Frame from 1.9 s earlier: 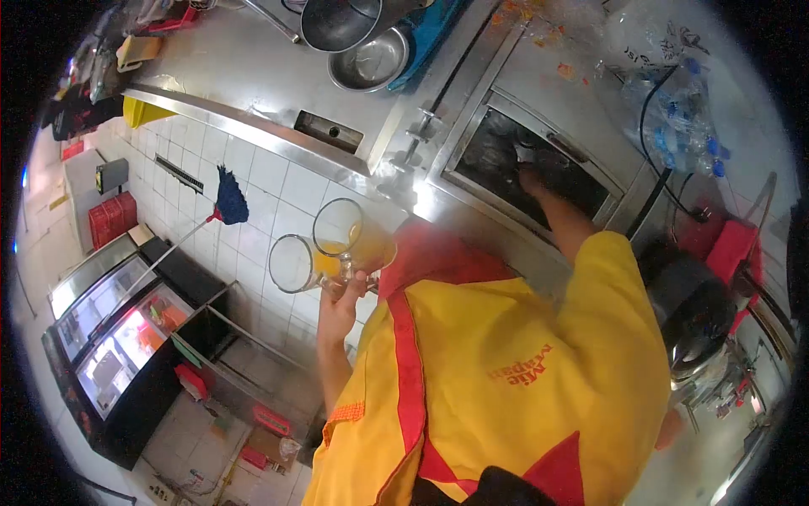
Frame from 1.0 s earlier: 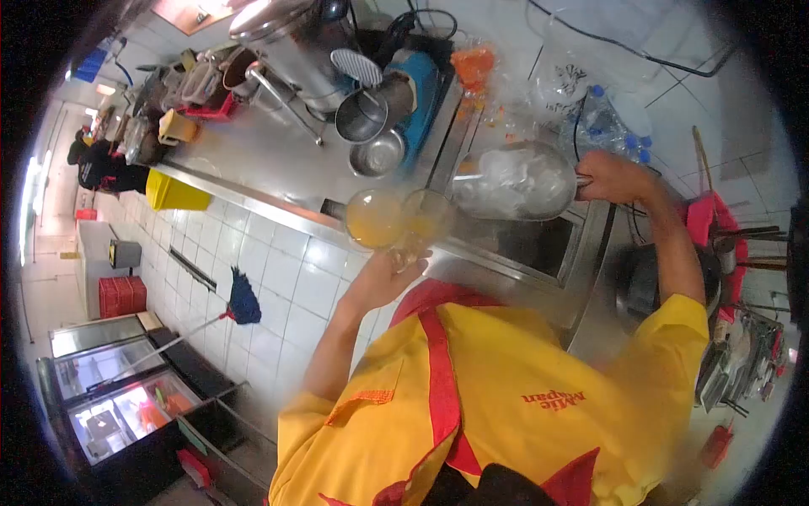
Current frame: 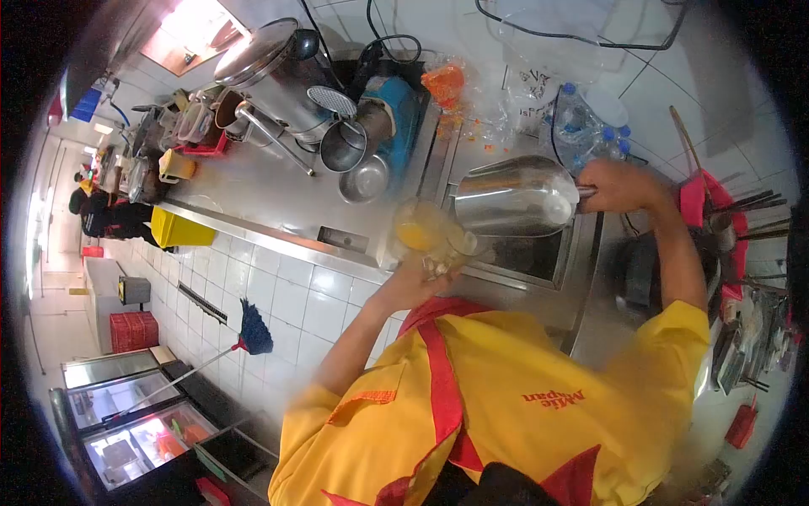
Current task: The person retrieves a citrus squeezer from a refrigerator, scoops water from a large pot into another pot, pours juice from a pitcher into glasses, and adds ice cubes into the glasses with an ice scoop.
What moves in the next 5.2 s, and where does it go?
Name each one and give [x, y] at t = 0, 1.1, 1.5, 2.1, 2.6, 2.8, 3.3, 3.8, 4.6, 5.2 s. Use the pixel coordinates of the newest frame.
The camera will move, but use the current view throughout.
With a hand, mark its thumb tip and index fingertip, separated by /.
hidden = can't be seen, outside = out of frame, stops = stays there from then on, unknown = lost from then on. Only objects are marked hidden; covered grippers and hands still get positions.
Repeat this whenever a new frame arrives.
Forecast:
glass mug of orange juice: [416, 231] [404, 264] [392, 265] stops
glass mug of orange juice: [460, 240] [445, 253] [434, 252] stops
metal ice scoop: [518, 197] [515, 237] [501, 244] [516, 253] [515, 243] [508, 252] [514, 246] [511, 250] [481, 250] [494, 242]
left hand: [450, 273]/[456, 260] [433, 295]/[438, 283] [429, 291]/[431, 282] [433, 289]/[434, 283] [434, 288]/[434, 282] [433, 288]/[433, 284] [435, 290]/[433, 287] [433, 288]/[434, 284] [436, 291]/[436, 280] [432, 292]/[437, 287]
right hand: [584, 211]/[591, 198] [540, 246]/[544, 239] [515, 247]/[516, 241] [528, 234]/[530, 227] [537, 246]/[537, 242] [532, 254]/[533, 251] [538, 248]/[539, 244] [523, 253]/[526, 254] [503, 265]/[504, 259] [515, 242]/[518, 237]

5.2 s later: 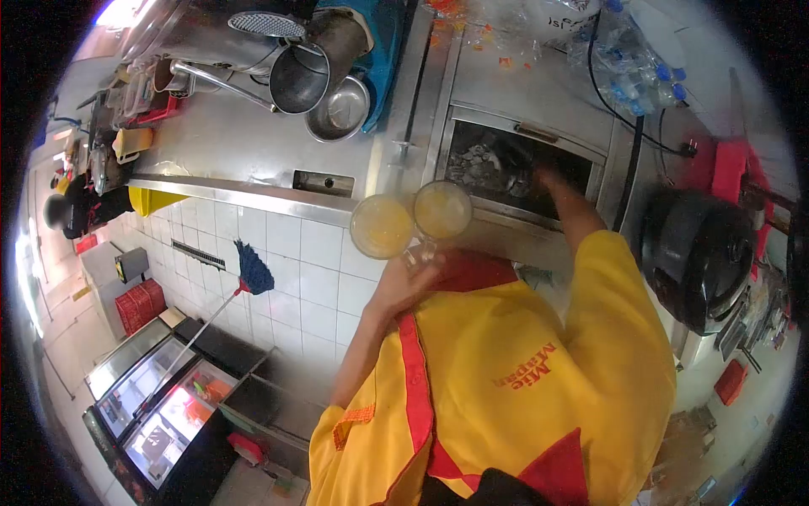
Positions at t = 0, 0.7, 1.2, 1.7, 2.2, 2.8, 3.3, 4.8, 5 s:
glass mug of orange juice: [382, 226] [381, 226] [395, 222] [389, 235] [405, 231] [422, 223] [425, 218] stops
glass mug of orange juice: [441, 210] [440, 212] [452, 219] [451, 240] [463, 240] [479, 237] [481, 229] [477, 221] [479, 222]
metal ice scoop: [506, 168] [487, 171] [511, 165] [489, 203] [496, 198] [573, 176] [580, 170] [490, 165] [480, 177]
left hand: [438, 261]/[442, 250] [434, 262]/[437, 251] [436, 269]/[442, 255] [447, 270]/[445, 250] [452, 267]/[457, 246] [460, 269]/[463, 246] [455, 269]/[459, 251] [457, 262]/[460, 249] [458, 259]/[460, 247]
right hand: [531, 170]/[534, 163] [521, 193]/[520, 183] [578, 192]/[587, 171] [583, 217]/[595, 195] [560, 235]/[569, 221] [629, 214]/[634, 195] [637, 212]/[643, 197] [512, 163]/[515, 161] [511, 180]/[511, 178]

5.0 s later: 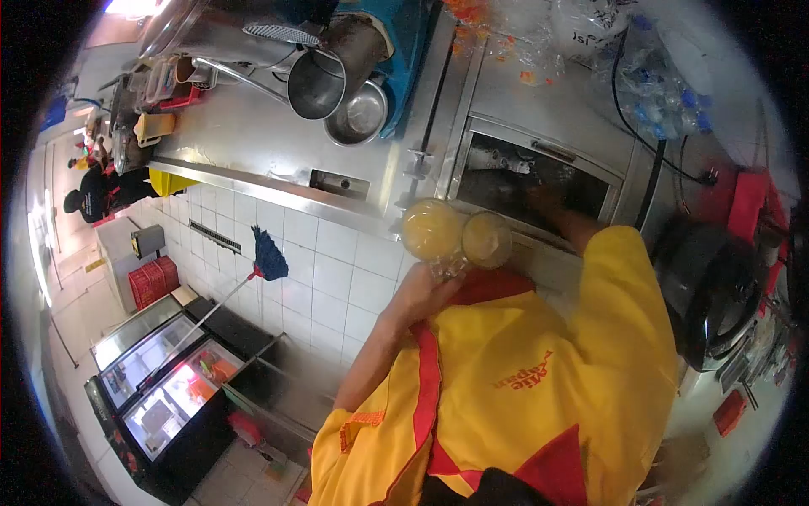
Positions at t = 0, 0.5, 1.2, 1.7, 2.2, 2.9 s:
glass mug of orange juice: [431, 230] [432, 231] [425, 249] [417, 238] [284, 292] [225, 313]
glass mug of orange juice: [485, 240] [487, 242] [483, 268] [472, 252] [327, 270] [235, 297]
metal ice scoop: [497, 187] [499, 183] [505, 228] [545, 194] hidden hidden
steel ice bin lid: [555, 129] [555, 129] [555, 129] [555, 129] [533, 127] [477, 226]
left hand: [461, 276]/[464, 263] [463, 282]/[467, 269] [464, 292]/[472, 269] [445, 284]/[453, 272] [319, 299]/[337, 300] [237, 309]/[246, 305]
right hand: [527, 193]/[528, 190] [533, 199]/[531, 193] [594, 239]/[607, 219] [596, 214]/[602, 203] [526, 152]/[539, 133] [491, 216]/[506, 214]

